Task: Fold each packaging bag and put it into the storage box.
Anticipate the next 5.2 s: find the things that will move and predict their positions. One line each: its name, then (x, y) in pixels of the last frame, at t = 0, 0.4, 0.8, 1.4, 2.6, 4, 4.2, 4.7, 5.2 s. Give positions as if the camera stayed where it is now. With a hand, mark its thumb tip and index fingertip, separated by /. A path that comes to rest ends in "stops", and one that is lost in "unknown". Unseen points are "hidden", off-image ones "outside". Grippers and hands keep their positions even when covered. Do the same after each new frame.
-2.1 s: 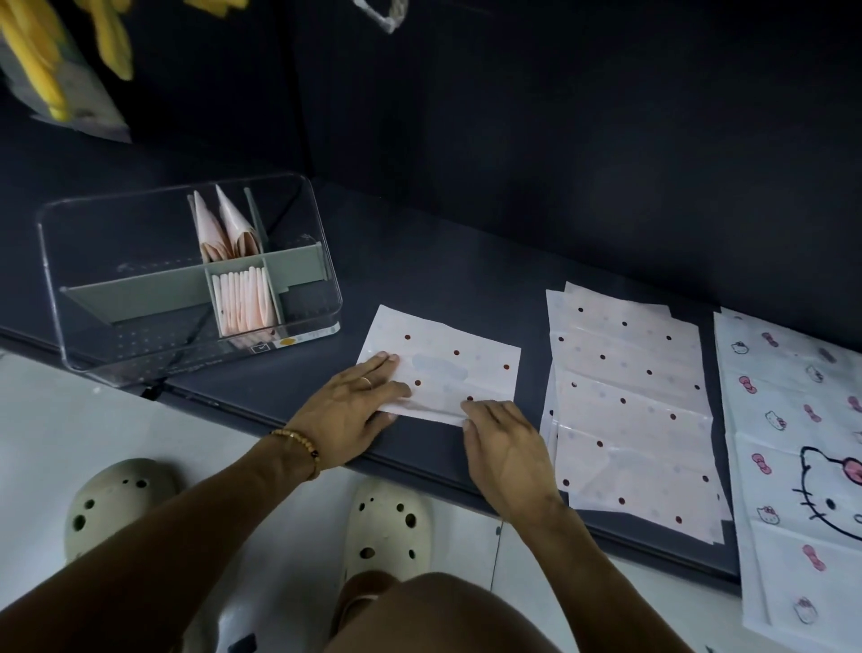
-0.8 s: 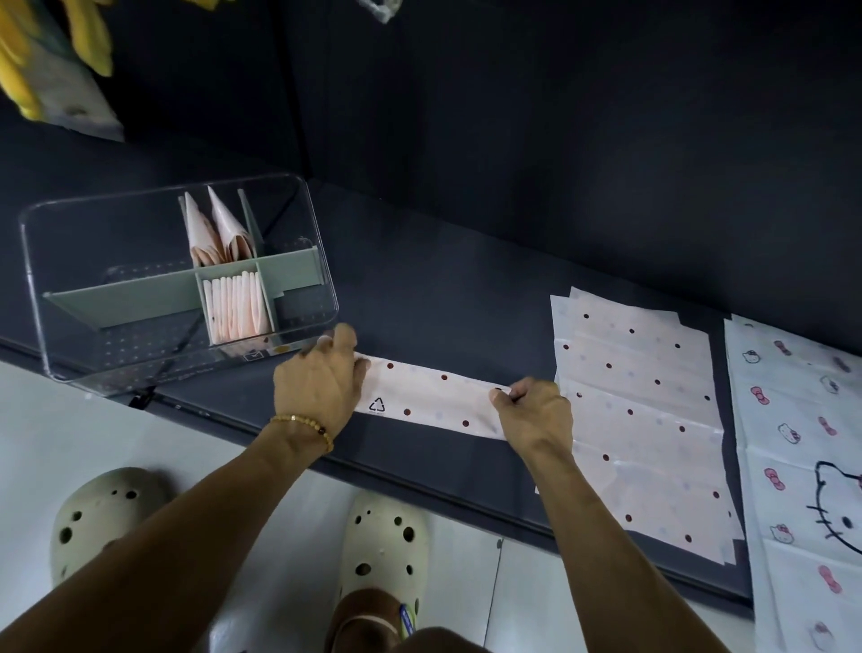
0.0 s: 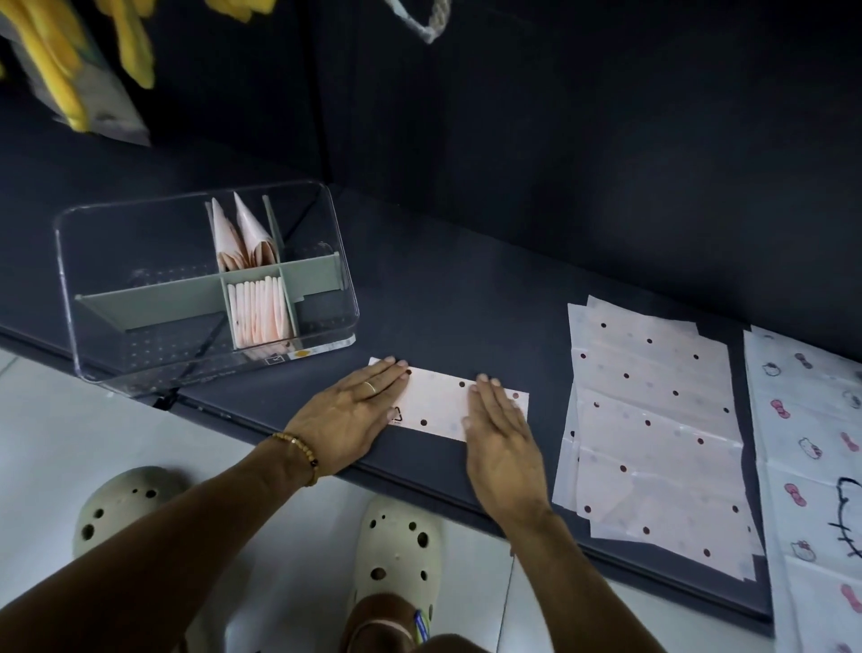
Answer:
pink polka-dot plastic bag: (443, 403) (447, 404) (448, 398) (455, 373) (455, 385) (468, 395) (471, 399) (413, 324) (347, 239)
left hand: (395, 404)/(408, 359) (405, 420)/(401, 375) (387, 434)/(401, 405) (413, 393)/(420, 389) (442, 379)/(454, 362) (451, 374)/(476, 332) (465, 363)/(475, 352) (388, 302)/(388, 304) (263, 222)/(210, 199)
right hand: (470, 417)/(475, 381) (492, 452)/(497, 413) (475, 438)/(469, 422) (466, 399)/(459, 417) (485, 369)/(484, 376) (485, 414)/(500, 391) (483, 415)/(496, 388) (435, 323)/(428, 330) (361, 231)/(354, 236)

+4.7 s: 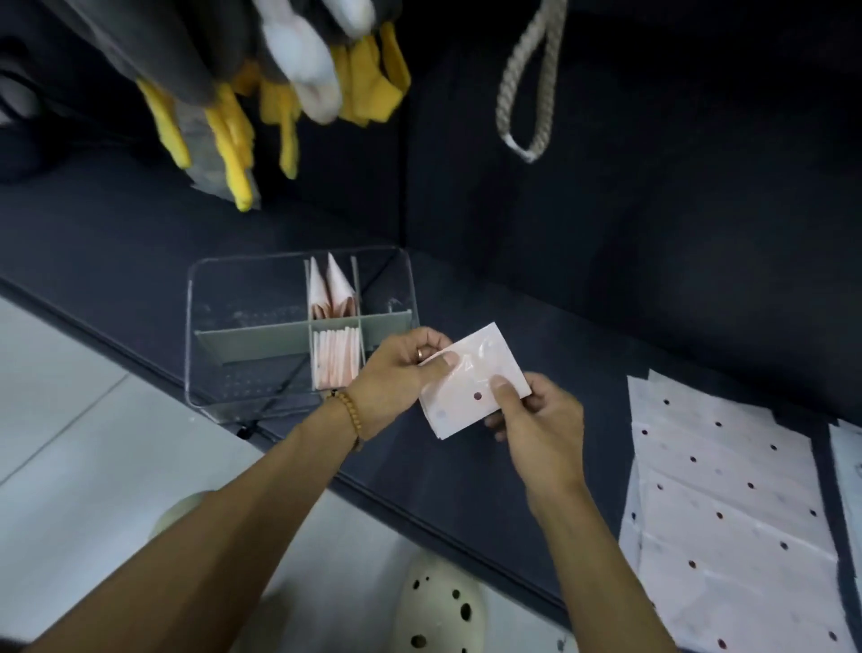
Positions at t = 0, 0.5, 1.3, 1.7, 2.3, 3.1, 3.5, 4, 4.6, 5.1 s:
pink polka-dot plastic bag: (471, 380) (417, 296) (343, 286) stops
pink polka-dot plastic bag: (734, 518) (734, 518) (734, 518) (734, 518) (721, 518) (559, 447) (507, 445) (505, 441) (488, 446) (489, 444)
left hand: (454, 358)/(455, 360) (350, 278)/(309, 256) (294, 289)/(298, 279) (388, 353)/(398, 345) (678, 583)/(685, 522) (492, 428)/(492, 437) (463, 403)/(465, 422) (433, 426)/(431, 427) (414, 443)/(408, 425) (455, 478)/(460, 427)
right hand: (497, 381)/(490, 387) (435, 292)/(429, 296) (342, 278)/(336, 280) (521, 354)/(510, 350) (752, 631)/(765, 608) (524, 562)/(563, 478) (568, 486)/(562, 495) (574, 471)/(576, 480) (564, 474)/(562, 486) (512, 472)/(523, 453)

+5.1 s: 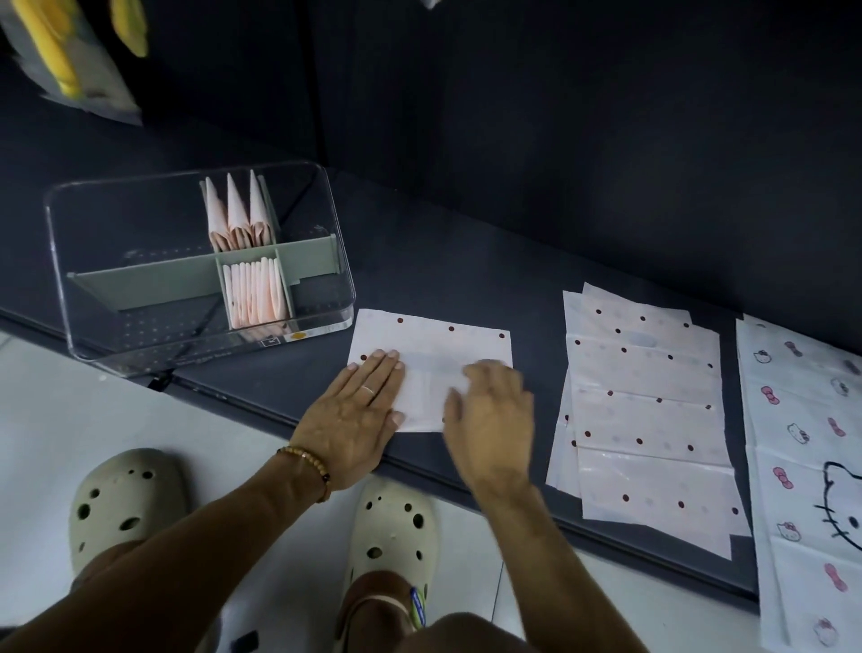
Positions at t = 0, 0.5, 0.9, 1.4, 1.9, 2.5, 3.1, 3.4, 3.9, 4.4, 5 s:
pink polka-dot plastic bag: (431, 370) (431, 375) (433, 372) (441, 385) (433, 385) (423, 384) (436, 389) (430, 391) (425, 387) (427, 372) (425, 380)
left hand: (398, 407)/(401, 357) (396, 409)/(409, 366) (408, 434)/(411, 380) (379, 370)/(383, 373) (370, 357)/(349, 369) (379, 389)/(388, 348) (374, 389)/(385, 344) (377, 425)/(363, 390) (373, 432)/(374, 422) (399, 379)/(386, 401) (408, 379)/(404, 355)
right hand: (456, 395)/(466, 376) (485, 424)/(483, 381) (478, 424)/(483, 399) (511, 398)/(511, 402) (504, 372)/(509, 381) (428, 384)/(434, 352) (502, 407)/(504, 366) (457, 435)/(457, 412) (407, 444)/(406, 428) (448, 389)/(436, 401) (457, 377)/(455, 385)

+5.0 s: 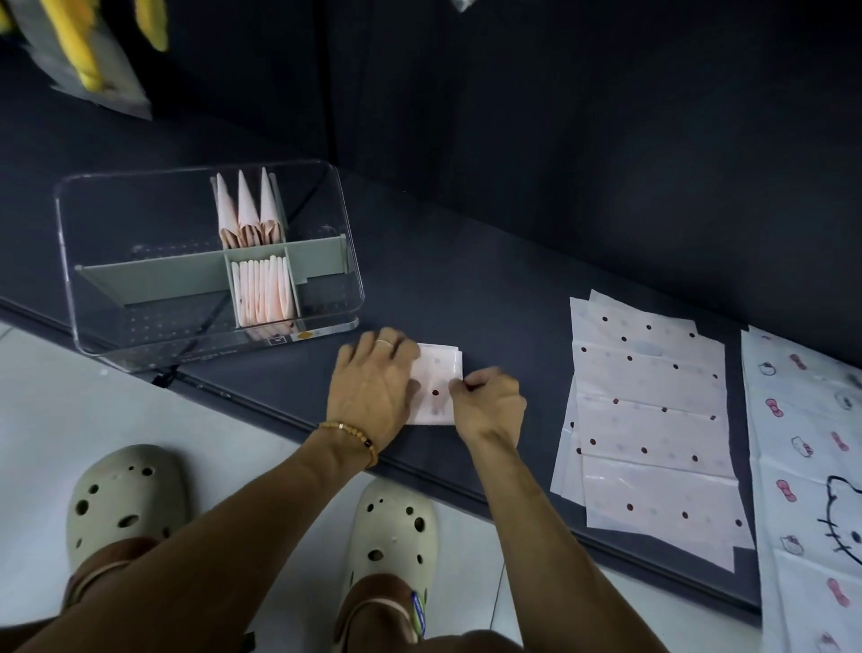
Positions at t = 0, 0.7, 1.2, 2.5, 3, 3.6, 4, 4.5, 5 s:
pink polka-dot plastic bag: (432, 384) (433, 383) (425, 383) (359, 260) (315, 189) (246, 205) (268, 206) stops
left hand: (414, 382)/(410, 357) (424, 387)/(420, 369) (398, 366)/(415, 329) (307, 233)/(300, 234) (225, 220)/(209, 194) (215, 219)/(214, 203) (213, 223)/(214, 211) (523, 380)/(527, 362) (625, 493)/(629, 469)
right hand: (463, 382)/(461, 389) (447, 411)/(457, 380) (452, 412)/(460, 379) (389, 246)/(384, 261) (338, 195)/(336, 193) (249, 212)/(240, 221) (355, 211)/(333, 208) (678, 433)/(677, 422) (661, 500)/(662, 488)

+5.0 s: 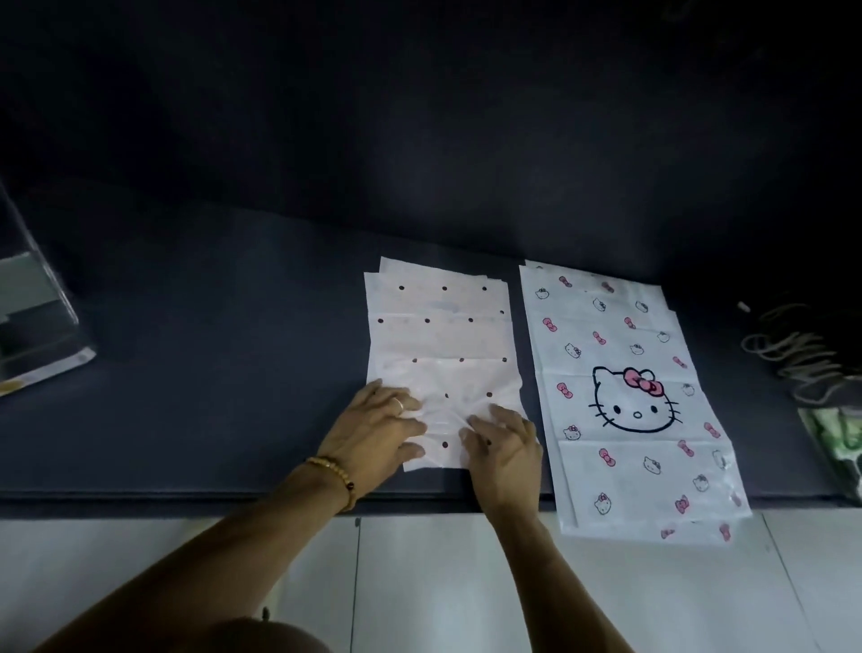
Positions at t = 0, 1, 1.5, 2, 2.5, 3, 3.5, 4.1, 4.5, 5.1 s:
pink polka-dot plastic bag: (443, 368) (203, 374) (205, 372) (213, 371) (214, 367) (206, 364) (209, 362) (198, 393) (209, 389) (211, 389)
left hand: (428, 439)/(434, 416) (162, 380)/(161, 395) (157, 388)/(159, 388) (155, 374)/(125, 365) (186, 408)/(195, 360) (186, 409)/(194, 372) (198, 417)/(207, 369) (139, 392)/(99, 427) (144, 379)/(94, 410) (134, 413)/(147, 368)
right hand: (467, 433)/(470, 422) (321, 395)/(325, 413) (293, 349)/(308, 370) (314, 371)/(311, 381) (316, 364)/(323, 367) (232, 417)/(238, 375) (276, 419)/(280, 389) (297, 384)/(315, 392) (301, 358)/(310, 370) (303, 359)/(321, 353)

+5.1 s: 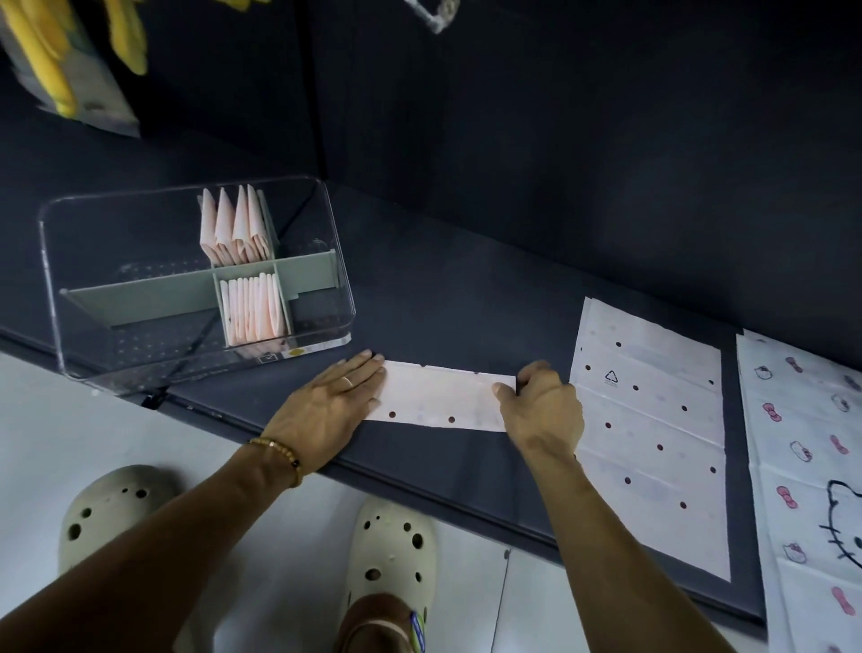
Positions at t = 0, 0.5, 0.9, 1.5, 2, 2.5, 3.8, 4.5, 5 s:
pink polka-dot plastic bag: (440, 396) (429, 394) (440, 396) (446, 379) (454, 390) (449, 397) (475, 411) (472, 417) (397, 297)
left hand: (367, 397)/(382, 360) (370, 399)/(381, 353) (375, 416)/(393, 384) (384, 393)/(385, 380) (429, 398)/(404, 417) (427, 400)/(419, 365) (448, 398)/(475, 364) (463, 382)/(466, 376) (376, 286)/(371, 289)
right hand: (505, 384)/(521, 382) (442, 409)/(446, 370) (505, 420)/(512, 388) (432, 403)/(425, 407) (469, 392)/(471, 413) (461, 396)/(474, 395) (489, 439)/(511, 405) (490, 438)/(511, 404) (413, 320)/(404, 325)

